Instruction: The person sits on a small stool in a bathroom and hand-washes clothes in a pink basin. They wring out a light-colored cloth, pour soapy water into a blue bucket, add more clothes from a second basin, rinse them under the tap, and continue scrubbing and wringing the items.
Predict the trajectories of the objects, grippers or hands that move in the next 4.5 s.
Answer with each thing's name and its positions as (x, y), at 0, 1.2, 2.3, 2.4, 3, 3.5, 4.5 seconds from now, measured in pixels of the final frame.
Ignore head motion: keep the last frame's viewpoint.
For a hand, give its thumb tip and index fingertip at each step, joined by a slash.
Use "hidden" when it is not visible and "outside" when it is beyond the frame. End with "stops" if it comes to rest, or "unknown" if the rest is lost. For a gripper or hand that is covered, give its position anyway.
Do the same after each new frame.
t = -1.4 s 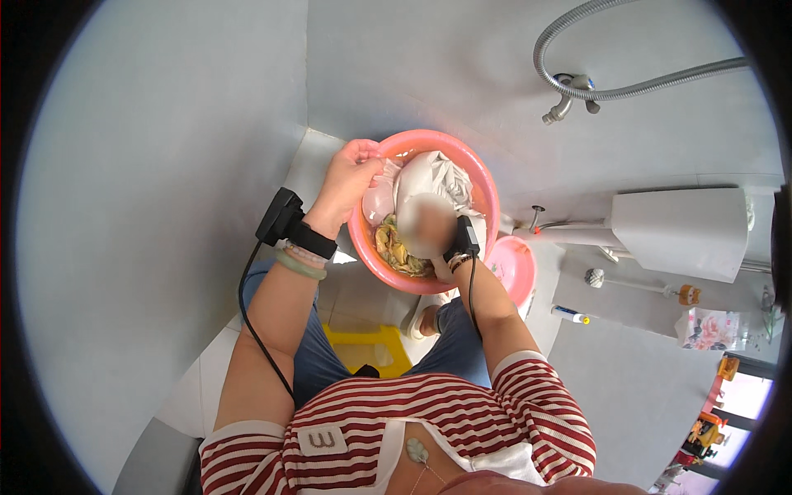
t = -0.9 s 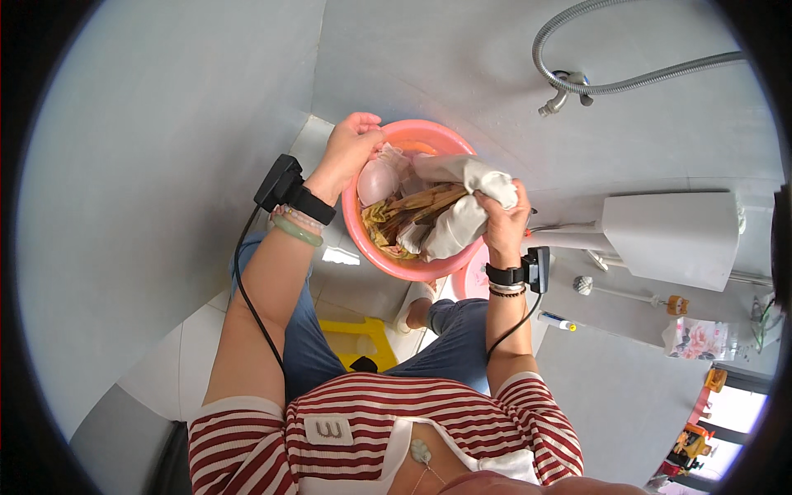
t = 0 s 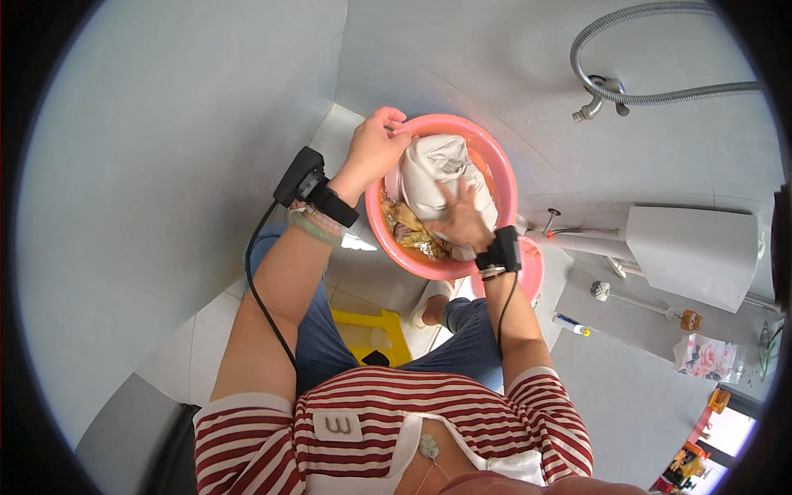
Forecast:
off-white garment: (442, 177) (566, 178) (487, 167) stops
yellow floral garment: (411, 229) (529, 223) (422, 204) (419, 204) (492, 205) (467, 184) (446, 196)
left hand: (406, 135)/(400, 121) (430, 146)/(423, 127) (409, 148)/(406, 134) (404, 151)/(402, 137) (445, 165)/(445, 161) (447, 133)/(480, 156) (452, 161)/(457, 168)
right hand: (432, 228)/(444, 184) (566, 206)/(579, 184) (418, 233)/(425, 190) (417, 232)/(422, 195) (513, 205)/(511, 176) (463, 215)/(484, 185) (457, 208)/(467, 185)

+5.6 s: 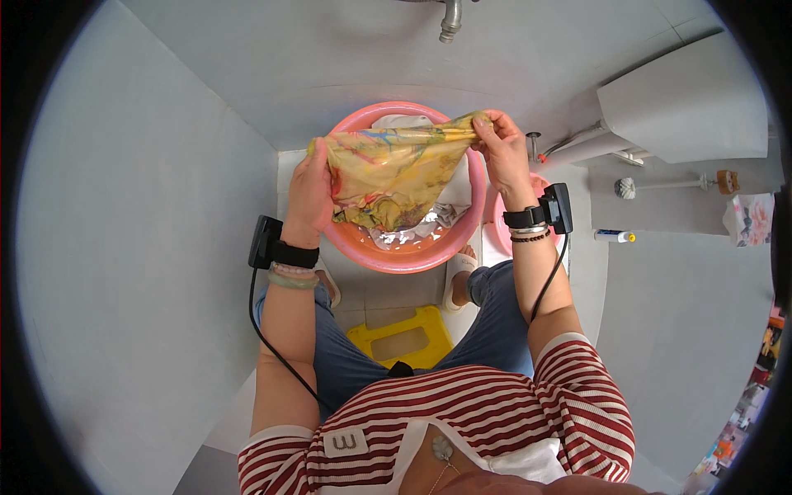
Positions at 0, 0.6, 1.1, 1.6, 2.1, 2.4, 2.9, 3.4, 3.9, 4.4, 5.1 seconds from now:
yellow floral garment: (394, 173) (414, 191) (427, 195) (401, 191) (418, 171) (424, 163) (408, 166) (406, 176) (396, 172) (482, 41) (391, 190)
left hand: (322, 139)/(352, 141) (395, 179)/(400, 173) (398, 195)/(394, 190) (361, 161)/(362, 165) (358, 181)/(357, 167) (337, 173)/(337, 173) (321, 163)/(320, 162) (359, 182)/(360, 172) (298, 147)/(309, 143) (296, 154)/(302, 146) (306, 159)/(313, 153)
right hand: (478, 119)/(476, 115) (478, 141)/(467, 140) (487, 158)/(480, 139) (471, 163)/(459, 147) (494, 126)/(490, 116) (533, 113)/(527, 102) (511, 113)/(507, 115) (459, 134)/(461, 129) (443, 131)/(440, 102) unknown

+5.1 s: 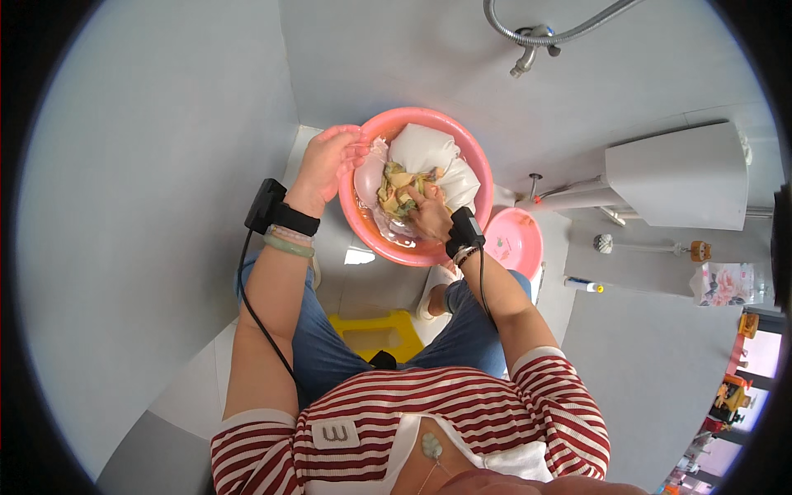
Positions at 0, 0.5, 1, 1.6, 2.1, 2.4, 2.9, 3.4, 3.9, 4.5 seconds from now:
yellow floral garment: (402, 191) (398, 210) (444, 180) (472, 170) (402, 206) (398, 212) (459, 179) (476, 177) (412, 201) (387, 219)
left hand: (354, 133)/(359, 130) (360, 141)/(367, 138) (356, 129)/(363, 126) (350, 126)/(356, 123) (355, 139)/(362, 135) (359, 145)/(365, 142) (440, 187)/(432, 156) (426, 196)/(438, 175) (405, 190)/(408, 165) (381, 153)/(378, 141)
right hand: (412, 216)/(408, 189) (410, 226)/(407, 216) (488, 159)/(483, 140) (546, 137)/(541, 117) (402, 213)/(399, 188) (403, 211)/(401, 187) (495, 152)/(483, 141) (542, 149)/(530, 143) (415, 207)/(420, 174) (409, 221)/(411, 210)

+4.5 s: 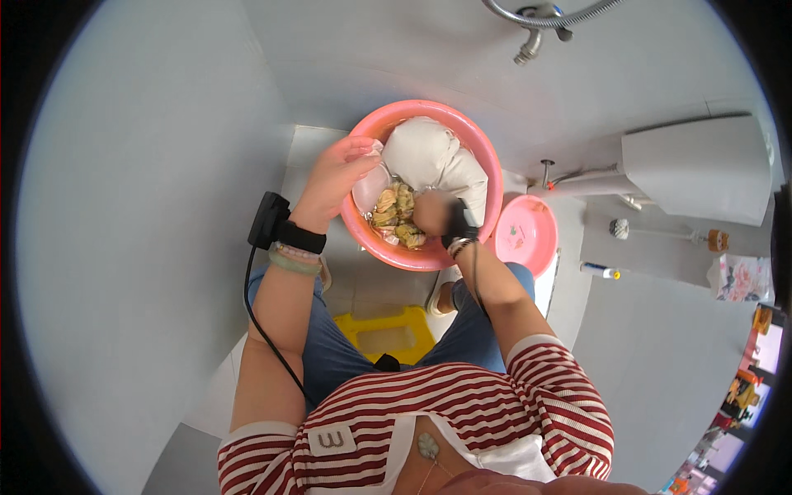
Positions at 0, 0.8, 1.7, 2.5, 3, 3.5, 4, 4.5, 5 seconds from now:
yellow floral garment: (397, 214) (422, 202) (444, 197) (416, 201) (426, 199) (456, 205) (442, 201) (429, 200) (423, 174)
left hand: (380, 157)/(377, 142) (377, 145)/(376, 134) (381, 142)/(379, 132) (370, 148)/(373, 139) (407, 176)/(407, 178) (421, 175)/(437, 175) (439, 190)/(458, 183) (442, 230)/(429, 170) (418, 173)/(433, 159)
right hand: (420, 216)/(421, 204) (443, 199)/(443, 175) (478, 192)/(470, 168) (421, 209)/(427, 194) (428, 197)/(422, 182) (502, 199)/(485, 184) (469, 165)/(450, 148) (436, 177)/(434, 161) (489, 167)/(462, 136)

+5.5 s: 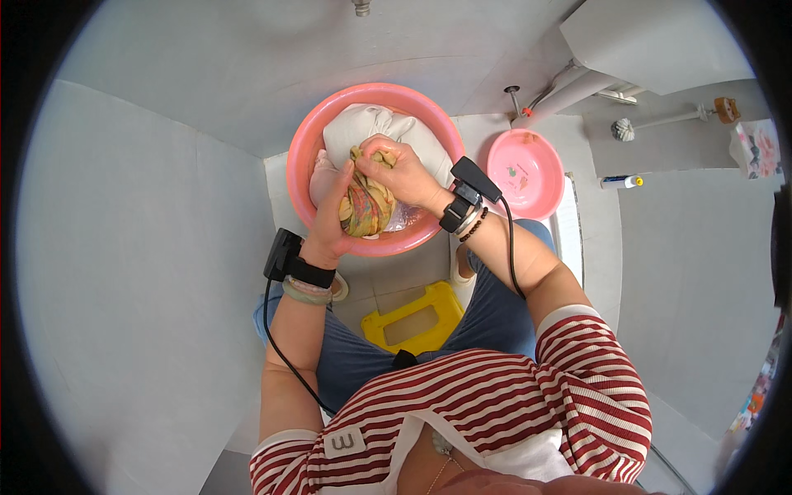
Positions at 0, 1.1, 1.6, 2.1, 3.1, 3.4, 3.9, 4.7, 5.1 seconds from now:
yellow floral garment: (366, 198) (380, 240) (377, 243) (395, 168) (504, 175) stops
pale pink bra: (324, 181) (324, 181) (324, 181) (324, 181) (328, 192) (342, 194) (342, 194) (326, 167) (334, 189)
left hand: (356, 176)/(368, 160) (397, 211)/(381, 187) (398, 211)/(382, 187) (369, 156)/(372, 146) (289, 165)/(290, 155) (286, 161)/(288, 153) (323, 148)/(334, 146) (335, 154)/(347, 145) (311, 160)/(331, 146)
right hand: (355, 171)/(359, 164) (360, 180)/(366, 178) (360, 181)/(365, 181) (403, 120)/(407, 126) (354, 222)/(338, 193) (361, 203)/(347, 190) (402, 155)/(392, 145) (343, 210)/(339, 166) (365, 162)/(370, 143)

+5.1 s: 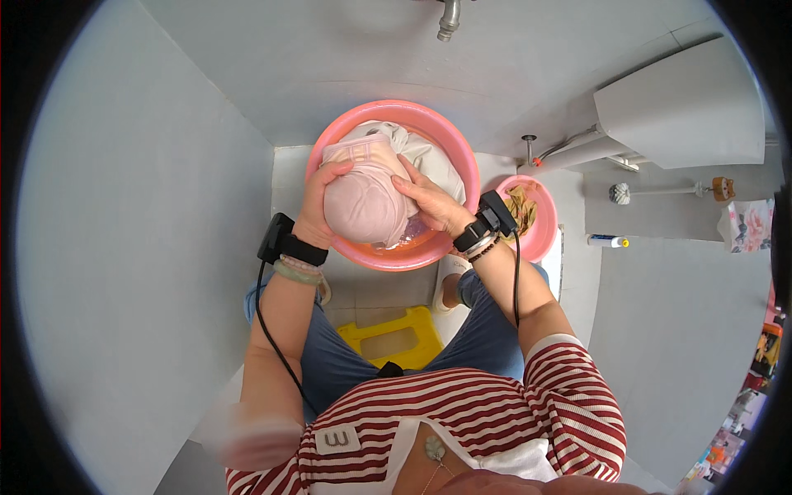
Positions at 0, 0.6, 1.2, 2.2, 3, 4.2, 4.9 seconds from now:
pale pink bra: (368, 196) (366, 189) (382, 194) (383, 190) (391, 173) (382, 190) (380, 191)
left hand: (344, 161)/(364, 152) (344, 153)/(367, 149) (354, 170)/(359, 165) (351, 150)/(379, 149) (366, 172)/(368, 171) (359, 150)/(384, 145) (352, 167)/(358, 172)
right hand: (393, 177)/(395, 160) (371, 211)/(383, 172) (396, 178)/(404, 159) (399, 187)/(392, 171) (403, 179)/(414, 164) (383, 201)/(403, 166) (395, 175)/(406, 167)

